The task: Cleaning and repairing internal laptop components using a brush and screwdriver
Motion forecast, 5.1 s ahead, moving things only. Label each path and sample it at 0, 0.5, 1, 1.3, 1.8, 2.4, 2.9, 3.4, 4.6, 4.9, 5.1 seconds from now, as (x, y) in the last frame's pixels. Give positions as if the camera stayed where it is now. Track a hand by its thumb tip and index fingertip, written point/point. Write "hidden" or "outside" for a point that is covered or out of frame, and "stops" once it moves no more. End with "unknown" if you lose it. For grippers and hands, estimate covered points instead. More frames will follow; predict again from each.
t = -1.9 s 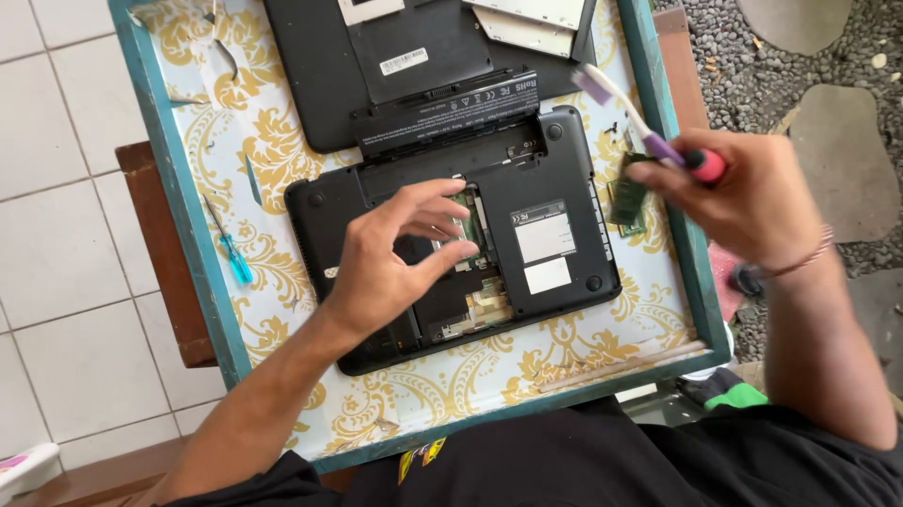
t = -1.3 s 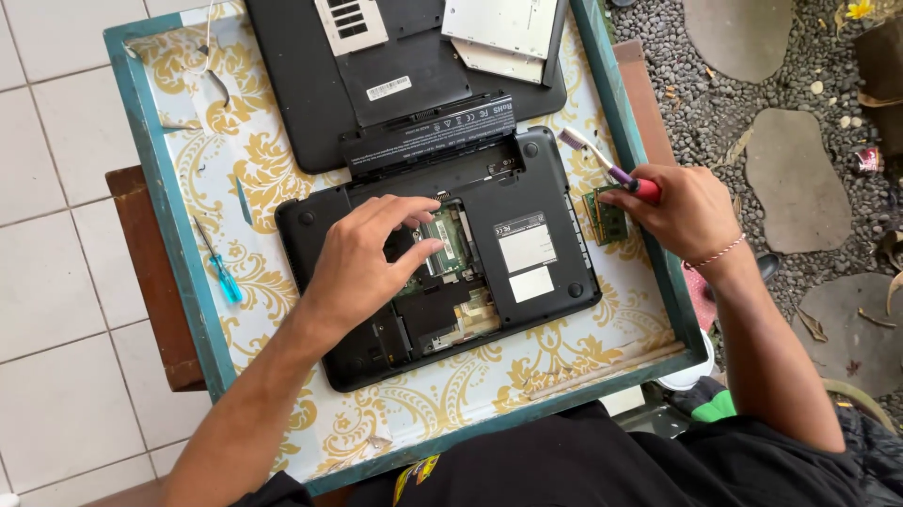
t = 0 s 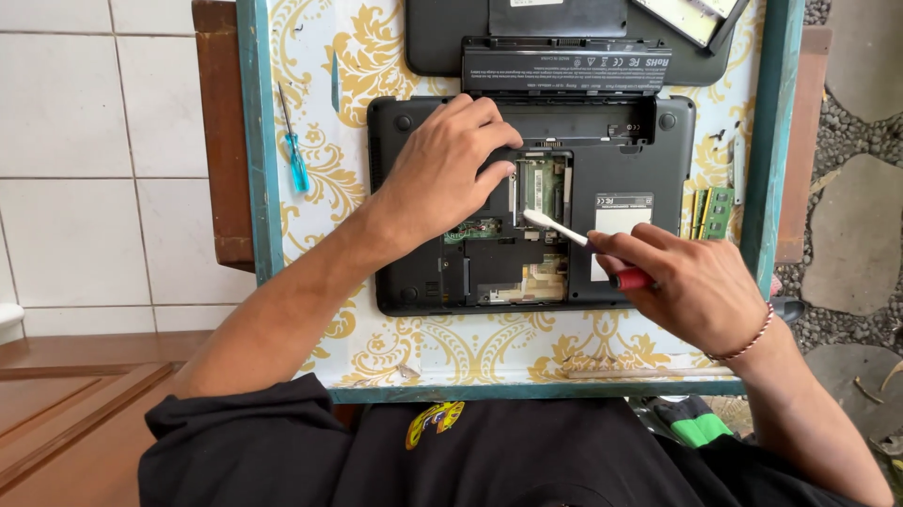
white and purple toothbrush: (581, 239) (595, 232) (586, 244) (606, 241) (640, 169) (619, 203) (583, 254) (618, 251) (594, 303) (626, 278) (600, 310)
red-handled screwdriver: (629, 279) (651, 268) (641, 284) (666, 285) (682, 218) (665, 240) (615, 300) (644, 303) (649, 344) (671, 325) (654, 344)
left hand: (512, 165)/(515, 148) (511, 167)/(515, 146) (510, 169)/(515, 146) (509, 169)/(512, 143) (507, 169)/(513, 143) (523, 172)/(526, 169) (520, 189)/(530, 165) (519, 236)/(535, 162) (500, 243)/(540, 162) (478, 254)/(532, 117) (476, 214)/(488, 142)
right hand: (614, 268)/(593, 242) (626, 260)/(610, 234) (624, 279)/(601, 247) (636, 278)/(618, 250) (663, 195)/(650, 170) (650, 230)/(636, 215) (610, 291)/(595, 268) (639, 294)/(625, 265) (615, 326)/(605, 300) (637, 303)/(641, 276) (620, 328)/(613, 302)

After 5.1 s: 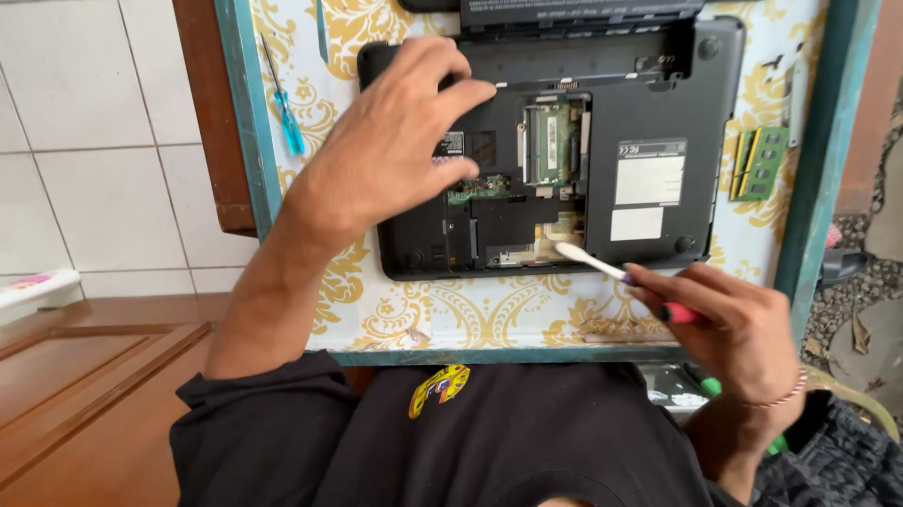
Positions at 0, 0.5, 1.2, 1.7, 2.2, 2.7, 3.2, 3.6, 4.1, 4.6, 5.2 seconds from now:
white and purple toothbrush: (618, 275) (643, 209) (638, 206) (641, 203) (644, 205) stops
red-handled screwdriver: (676, 311) (681, 259) (679, 253) (688, 248) (691, 248) stops
small black coin-cell battery: hidden hidden hidden hidden hidden hidden hidden hidden hidden (499, 178) outside
left hand: (478, 173)/(488, 90) (475, 167)/(479, 190) (489, 181)/(487, 178) (484, 184)/(491, 189) (480, 174)/(485, 187) (437, 159)/(444, 179) (451, 163)/(460, 194) (464, 184)/(461, 187) (468, 184)/(462, 187) (500, 146)/(492, 128) outside
right hand: (639, 294)/(632, 266) (649, 228)/(655, 207) (643, 233)/(642, 209) (650, 231)/(650, 208) (653, 233)/(653, 205) (651, 231)/(654, 209) (651, 231)/(653, 211) (655, 233)/(656, 211) stops

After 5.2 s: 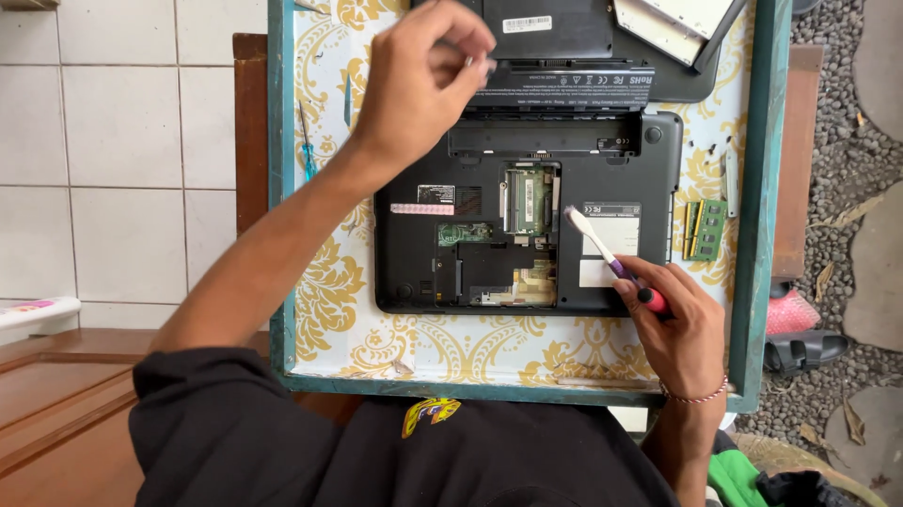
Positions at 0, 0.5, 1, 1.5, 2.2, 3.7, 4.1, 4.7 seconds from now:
white and purple toothbrush: (611, 259) (611, 261) (622, 253) (556, 262) (547, 270) (586, 240) (581, 236) (599, 238)
red-handled screwdriver: (650, 299) (652, 300) (659, 300) (578, 318) (572, 325) (631, 274) (617, 258) (803, 169)
small black coin-cell battery: (477, 68) (523, 31) hidden hidden hidden hidden hidden hidden
left hand: (488, 61)/(487, 49) (502, 26)/(524, 21) (523, 103)/(521, 87) (498, 160)/(507, 154) (498, 155)/(500, 159) unknown
right hand: (617, 284)/(619, 262) (619, 285)/(620, 262) (633, 279)/(638, 260) (582, 312)/(568, 267) (573, 312)/(558, 274) (602, 259)/(613, 250) (595, 251)/(613, 244) (779, 155)/(821, 150)

